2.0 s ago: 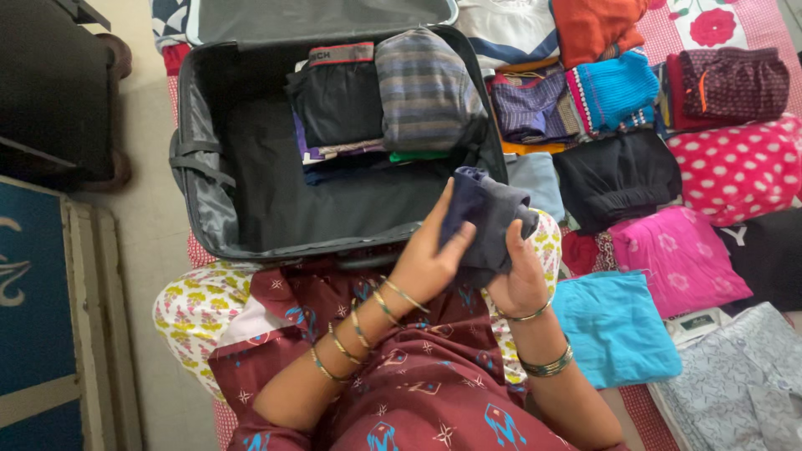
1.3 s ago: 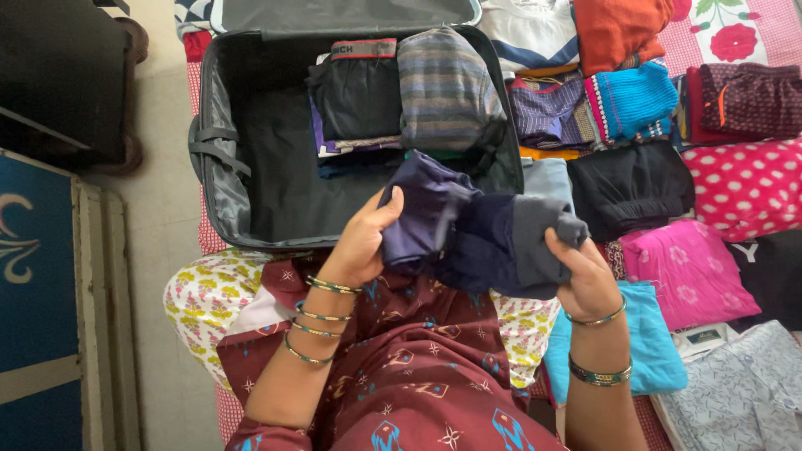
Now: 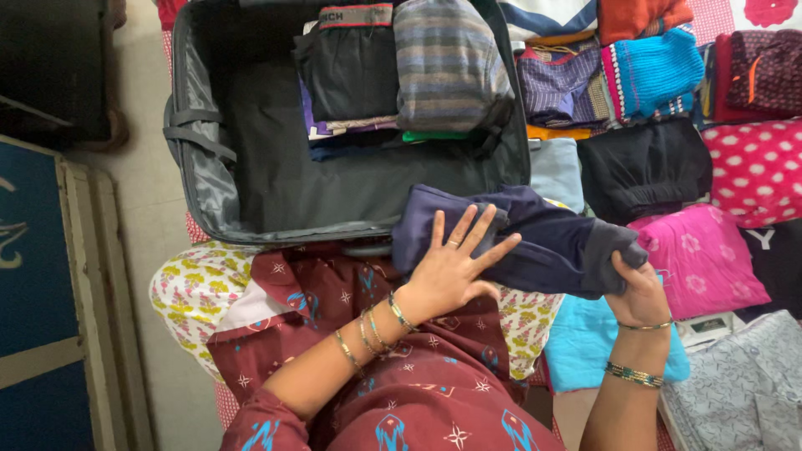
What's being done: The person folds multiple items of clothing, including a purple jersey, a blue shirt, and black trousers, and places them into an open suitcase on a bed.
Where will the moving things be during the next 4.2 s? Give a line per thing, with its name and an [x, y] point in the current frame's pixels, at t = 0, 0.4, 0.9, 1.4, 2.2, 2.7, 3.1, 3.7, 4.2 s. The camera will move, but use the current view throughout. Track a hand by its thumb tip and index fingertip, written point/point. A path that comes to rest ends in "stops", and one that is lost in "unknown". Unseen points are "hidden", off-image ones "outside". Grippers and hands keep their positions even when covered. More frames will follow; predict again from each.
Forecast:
navy trousers with grey waistband: [520, 236] [514, 236] [518, 244] [514, 258] [511, 243] [492, 250] [512, 254] [506, 266] [502, 254]
left hand: [502, 295]/[516, 235] [402, 203]/[392, 224] [429, 181]/[421, 179] [520, 234]/[508, 221] [500, 299]/[500, 250] [485, 269]/[488, 224] [463, 270]/[477, 255] [477, 297]/[476, 228] [483, 305]/[491, 218]
right hand: [619, 254]/[611, 238] [621, 255]/[611, 240] [614, 263]/[603, 242] [529, 246]/[547, 218] [501, 258]/[510, 228] [486, 274]/[516, 219] [545, 242]/[561, 227] [527, 253]/[526, 223] [500, 262]/[522, 219]

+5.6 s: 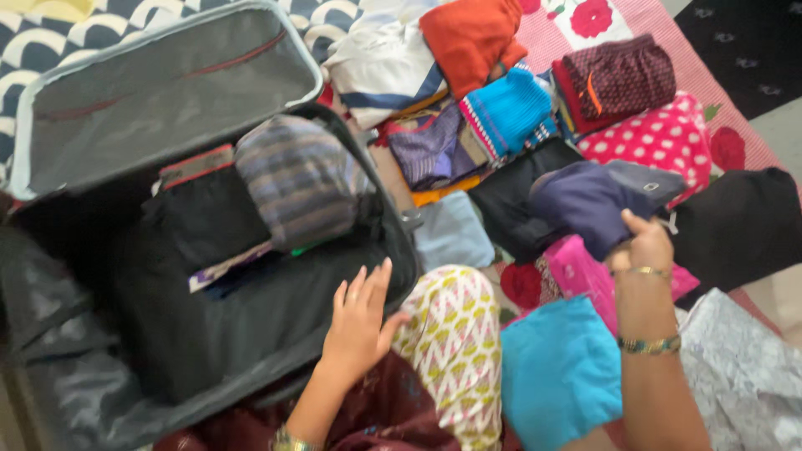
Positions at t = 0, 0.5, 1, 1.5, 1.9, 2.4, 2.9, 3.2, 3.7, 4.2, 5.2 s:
navy trousers with grey waistband: [599, 200] [628, 66] [619, 61] hidden hidden hidden [555, 120] stops
black shorts with red waistband: [209, 210] [209, 210] [209, 210] [209, 210] [209, 210] [209, 210] [209, 210] [194, 199] [283, 322] [273, 361] [299, 361]
left hand: [406, 317]/[383, 264] [382, 343]/[379, 279] [393, 326]/[384, 275] [402, 320]/[387, 291] [175, 364]/[148, 352] [145, 379]/[142, 365] [130, 378]/[135, 365] [146, 373]/[151, 363] [161, 377]/[194, 331] [248, 395]/[230, 347] [163, 437]/[184, 374]
right hand: [625, 208]/[628, 186] [643, 84]/[665, 60] [614, 91]/[614, 85] [402, 241]/[398, 235] [336, 292]/[335, 282] [208, 265]/[197, 235] [225, 255]/[189, 222] [235, 241]/[200, 198] [335, 325]/[302, 327] [324, 346]/[344, 293] [360, 339]/[339, 327]

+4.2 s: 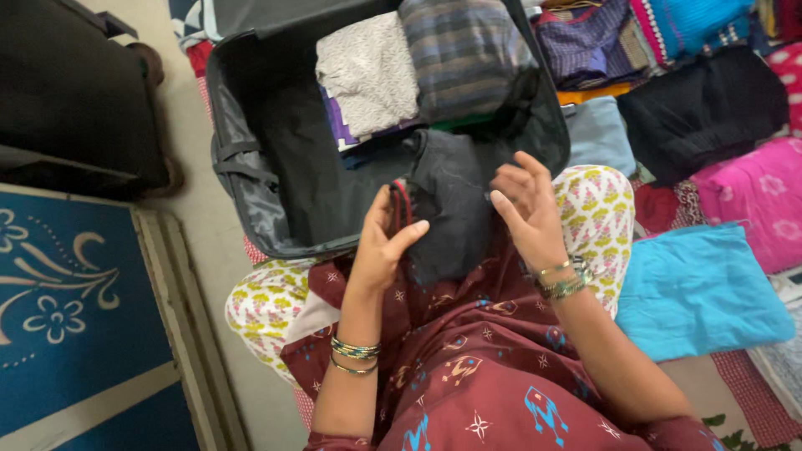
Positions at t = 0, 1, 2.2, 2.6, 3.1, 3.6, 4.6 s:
black shorts with red waistband: [441, 207] [465, 211] [616, 240] outside outside hidden hidden
left hand: [424, 226]/[409, 185] [382, 225]/[387, 188] [552, 255]/[540, 179] [572, 253]/[577, 192] [506, 207]/[509, 159] [329, 194]/[326, 165] [260, 197]/[244, 162]
right hand: [495, 198]/[517, 156] [527, 201]/[498, 193] [667, 285]/[674, 260] outside outside unknown

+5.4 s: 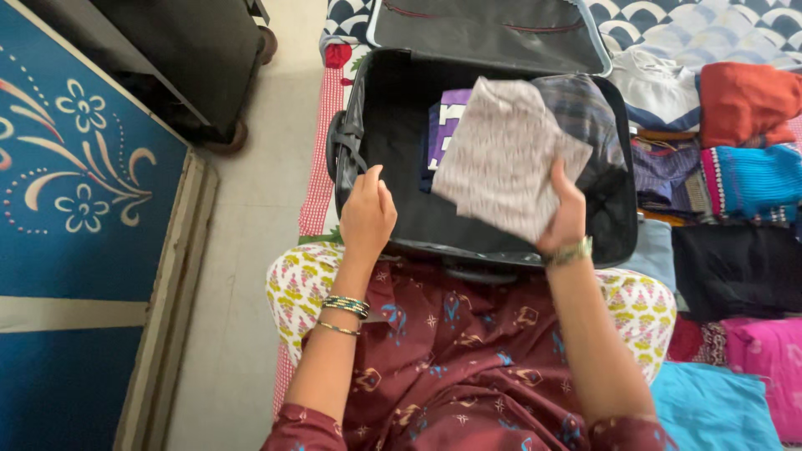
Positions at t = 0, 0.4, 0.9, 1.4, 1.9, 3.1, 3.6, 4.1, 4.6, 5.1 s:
beige patterned shirt: [508, 159] [480, 279] [448, 320] [585, 371] [595, 366] [598, 349] [549, 345] [555, 345] [588, 346] [610, 352]
left hand: [381, 187]/[380, 167] [427, 255]/[462, 251] [424, 322]/[467, 298] [447, 332]/[496, 325] [500, 323]/[526, 320] [497, 365]/[479, 314] [429, 343]/[430, 308] [449, 358]/[444, 315] [503, 342]/[491, 311] [536, 338]/[533, 323]
right hand: [557, 163]/[527, 150] [519, 256]/[506, 248] [448, 367]/[481, 306] [730, 410]/[699, 363] [589, 421]/[617, 387] [516, 383]/[523, 347] [543, 350]/[571, 329] [574, 342]/[602, 317] [561, 357]/[582, 332] [543, 399]/[572, 350]

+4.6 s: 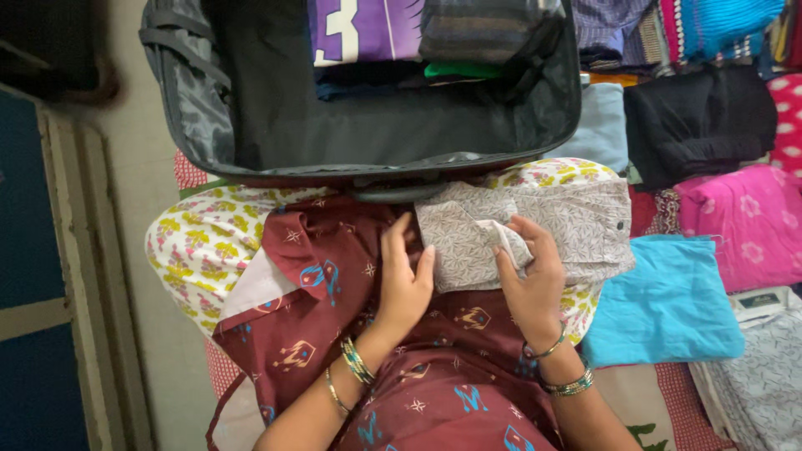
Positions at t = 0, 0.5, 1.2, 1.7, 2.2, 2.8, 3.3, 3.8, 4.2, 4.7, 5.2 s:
beige patterned shirt: [520, 232] [547, 232] [622, 237] [724, 148] [618, 118] [608, 110] stops
purple number 3 jersey: [366, 29] [366, 29] [366, 29] [366, 29] [366, 29] [366, 29] [366, 29] [366, 29] [366, 29] [366, 29] outside
left hand: [433, 250]/[416, 219] [465, 237]/[460, 221] [573, 230]/[557, 180] [614, 159]/[611, 68] [427, 177]/[397, 130] [404, 188]/[371, 147] [397, 195]/[365, 153] [315, 124]/[305, 83] [274, 116]/[263, 92] [257, 131]/[225, 77] [253, 122]/[224, 71]
right hand: [496, 250]/[514, 218] [485, 297]/[505, 240] [630, 274]/[627, 256] [721, 176]/[709, 150] [597, 163]/[602, 148] [642, 138]/[689, 129] [613, 121]/[629, 90] [565, 138]/[570, 104] [615, 31]/[608, 23] [338, 71]/outside outside

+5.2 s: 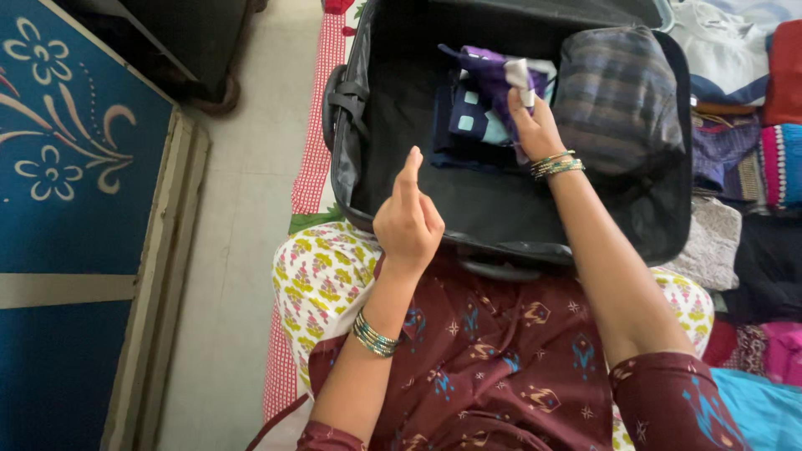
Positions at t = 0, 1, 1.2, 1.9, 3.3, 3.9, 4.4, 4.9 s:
purple number 3 jersey: [499, 85] [468, 386] outside outside [715, 250] [708, 239] stops
left hand: [413, 191]/[413, 150] [430, 365]/[487, 348] [452, 416]/[508, 401] [547, 410]/[561, 394] [513, 205]/[518, 197] [480, 188]/[481, 179] [439, 171]/[446, 159] [407, 177]/[414, 146]
right hand: [513, 97]/[509, 100] outside outside outside/[585, 427] [728, 277]/[731, 269] [794, 302]/[799, 295] [735, 236]/[750, 220] [478, 146]/[489, 98]

